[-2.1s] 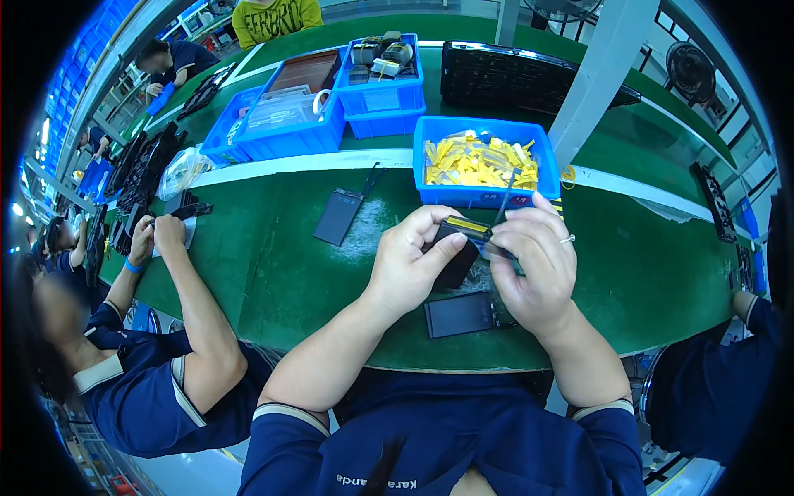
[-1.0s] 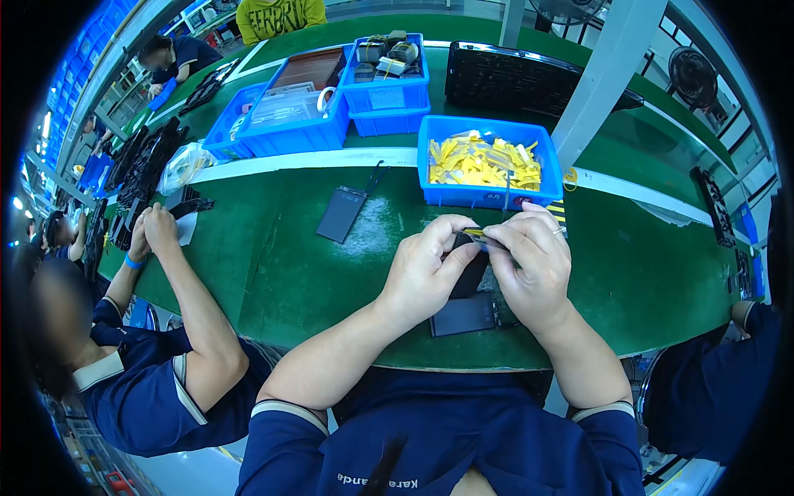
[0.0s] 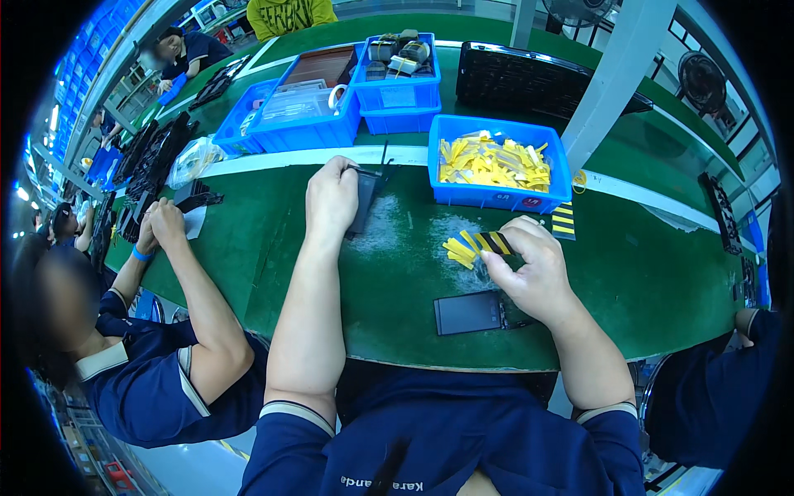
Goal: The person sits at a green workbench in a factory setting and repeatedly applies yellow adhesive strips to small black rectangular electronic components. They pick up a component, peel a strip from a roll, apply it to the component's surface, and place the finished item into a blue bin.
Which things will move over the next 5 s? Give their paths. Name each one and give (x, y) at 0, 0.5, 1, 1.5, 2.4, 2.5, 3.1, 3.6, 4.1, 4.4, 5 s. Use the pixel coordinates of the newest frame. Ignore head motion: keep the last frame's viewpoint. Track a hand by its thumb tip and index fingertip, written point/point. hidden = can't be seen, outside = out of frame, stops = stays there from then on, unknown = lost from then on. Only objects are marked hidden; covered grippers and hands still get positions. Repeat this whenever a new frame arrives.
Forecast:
black rectangular component with flex cable: (469, 312) (469, 312) (469, 312) (488, 310) (478, 265) (478, 265) (475, 257) (471, 251) (477, 253) (478, 260) (475, 261)
small yellow-and-black adhesive strip sheet: (486, 243) (492, 240) (513, 219) (506, 223) (507, 234) (507, 234) (499, 227) (480, 230) (489, 229) (484, 231) (492, 235)
left hand: (350, 168)/(351, 168) (471, 243)/(481, 218) (460, 237)/(459, 219) (490, 319)/(490, 290) (480, 255)/(482, 232) (481, 254)/(481, 232) (472, 246)/(472, 225) (470, 236)/(466, 218) (475, 247)/(475, 221) (470, 249)/(468, 224) (481, 254)/(475, 227)
right hand: (488, 257)/(496, 247) (487, 259)/(494, 249) (510, 227)/(515, 216) (509, 229)/(509, 217) (508, 235)/(505, 228) (507, 236)/(506, 228) (507, 239)/(513, 229) (494, 254)/(497, 247) (502, 251)/(504, 243) (505, 246)/(501, 230) (503, 241)/(510, 232)

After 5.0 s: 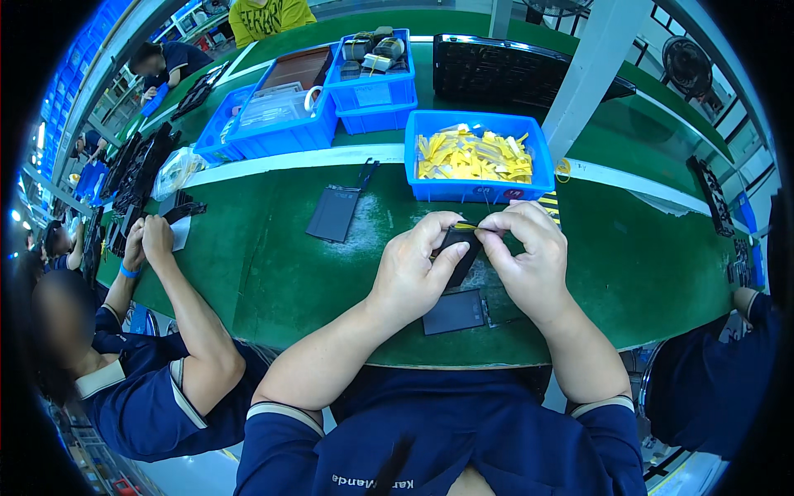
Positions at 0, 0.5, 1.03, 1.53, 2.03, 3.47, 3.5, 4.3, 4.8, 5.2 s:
black rectangular component with flex cable: (457, 258) (382, 203) (334, 212) stops
black rectangular component with flex cable: (455, 312) (455, 312) (455, 312) (455, 312) (471, 306) (452, 259) (452, 259) (452, 250) (459, 261) (458, 263)
left hand: (463, 249)/(456, 223) (370, 181)/(367, 165) (447, 234)/(453, 210) (436, 234)/(433, 218) (475, 308)/(469, 282) (455, 241)/(454, 227) (454, 239)/(452, 225) (451, 239)/(450, 215) (458, 242)/(458, 222) (460, 241)/(454, 222)
right hand: (486, 236)/(492, 226) (477, 249)/(487, 243) (473, 246)/(483, 240) (497, 219)/(499, 212) (495, 223)/(496, 214) (481, 239)/(487, 232) (482, 239)/(488, 232) (479, 247)/(484, 241) (487, 239)/(484, 225) (483, 239)/(483, 226)

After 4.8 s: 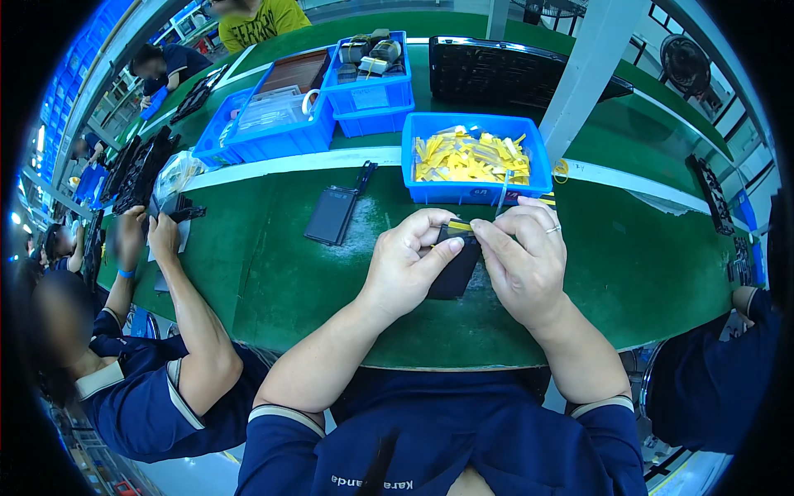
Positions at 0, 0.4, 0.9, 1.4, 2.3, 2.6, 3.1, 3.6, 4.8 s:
black rectangular component with flex cable: (455, 263) (455, 265) (448, 247) (334, 202) (330, 209) stops
left hand: (456, 243)/(455, 224) (457, 242)/(451, 224) (445, 236)/(441, 216) (347, 178)/(333, 161) (435, 257)/(444, 237) (435, 257)/(442, 235) (441, 249)/(447, 229) (435, 242)/(433, 236) (456, 367)/(474, 342)
right hand: (484, 241)/(480, 226) (480, 240)/(479, 227) (478, 241)/(488, 242) (468, 245)/(474, 245) (472, 242)/(482, 239) (511, 240)/(511, 235) outside outside/(477, 489) (713, 259)/(716, 262)

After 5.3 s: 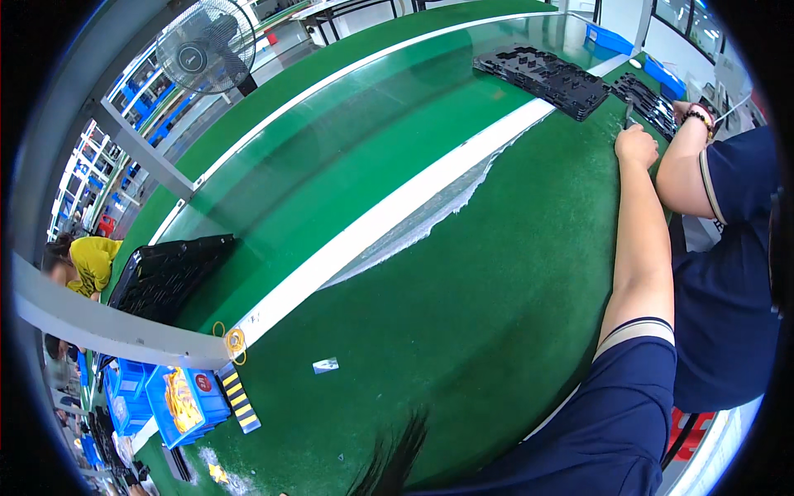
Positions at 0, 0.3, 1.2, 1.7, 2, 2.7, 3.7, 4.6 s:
stack of black components with flex cables: (629, 124) (599, 141) outside outside outside outside stops
stack of black plastic trays: (542, 79) (542, 79) (542, 79) (542, 79) (542, 79) (542, 79) (431, 112) (379, 470)
left hand: outside outside outside/(218, 485) outside/(255, 491) outside outside/(235, 495) outside/(205, 492) outside
right hand: (625, 126)/(637, 132) (596, 151)/(610, 144) outside/(242, 488) (318, 418)/(313, 400) (371, 341)/(372, 319) (506, 175)/(521, 158) (476, 160)/(464, 129) (512, 495)/(536, 485)

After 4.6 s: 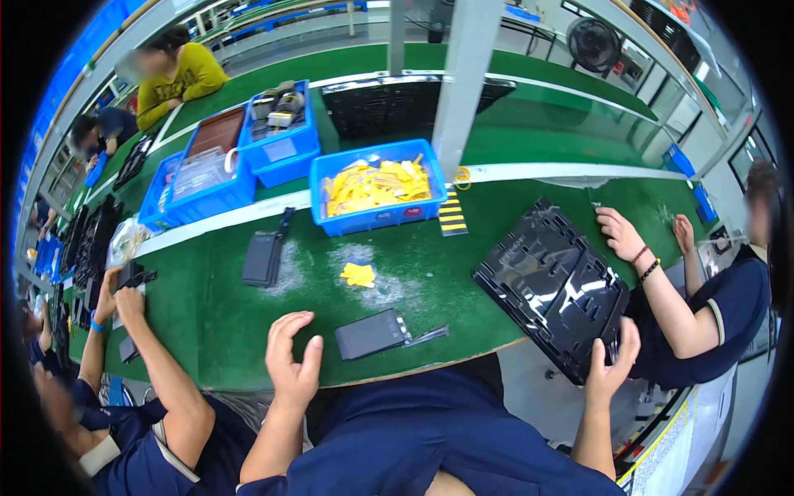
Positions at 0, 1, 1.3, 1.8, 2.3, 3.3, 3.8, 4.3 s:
stack of black plastic trays: (552, 288) (199, 196) (191, 182) (191, 182) (191, 182) hidden hidden hidden
black rectangular component with flex cable: hidden (517, 263) (517, 263) (543, 243) (557, 233) (372, 329) stops
yellow-and-black striped adhesive sheet: (452, 213) (452, 213) (452, 213) (452, 213) (452, 213) (442, 221) (454, 201) (356, 210)
left hand: (317, 340)/(308, 320) (345, 351)/(333, 329) (345, 352)/(334, 330) (327, 363)/(321, 346) (333, 348)/(330, 333) (371, 315)/(370, 308) (371, 324)/(359, 295) (347, 239)/(342, 230)
right hand: (602, 344)/(626, 320) (228, 183)/(259, 141) (230, 184)/(256, 161) (525, 229)/(529, 210) (558, 249)/(567, 237) (444, 220)/(437, 198) (459, 195)/(457, 180) (381, 216)/(386, 191)

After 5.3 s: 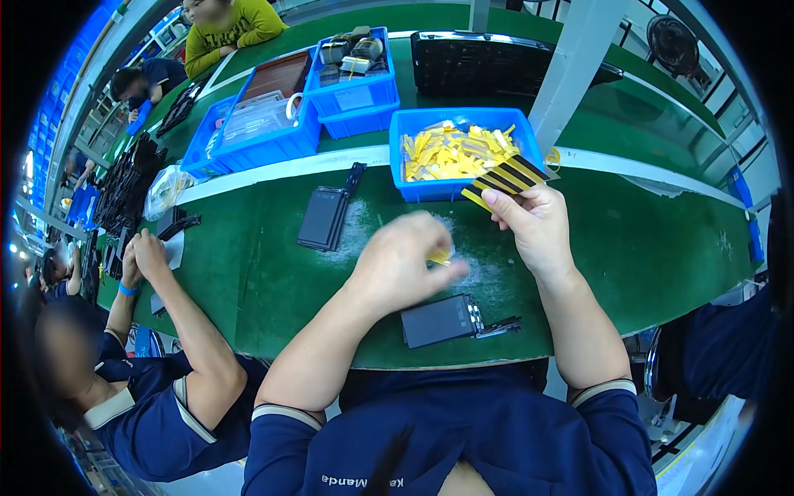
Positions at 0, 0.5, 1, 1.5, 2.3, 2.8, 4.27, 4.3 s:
black rectangular component with flex cable: (437, 320) (439, 265) (444, 257) (443, 259) (442, 253) (435, 242) (381, 210) (367, 208)
yellow-and-black striped adhesive sheet: (506, 181) (496, 216) (490, 225) (490, 236) (494, 238) (471, 263) (470, 248) (473, 246)
left hand: (457, 277)/(440, 250) (455, 249)/(448, 238) (450, 245)/(449, 225) (450, 247)/(448, 226) (439, 245)/(441, 220) (437, 240)/(436, 209) (376, 197)/(373, 182) (354, 185)/(354, 175)
right hand: (486, 195)/(482, 189) (472, 220)/(474, 204) (467, 231)/(465, 220) (468, 237)/(470, 221) (487, 229)/(487, 215) (465, 251)/(467, 237) (467, 246)/(473, 232) (467, 246)/(473, 233)

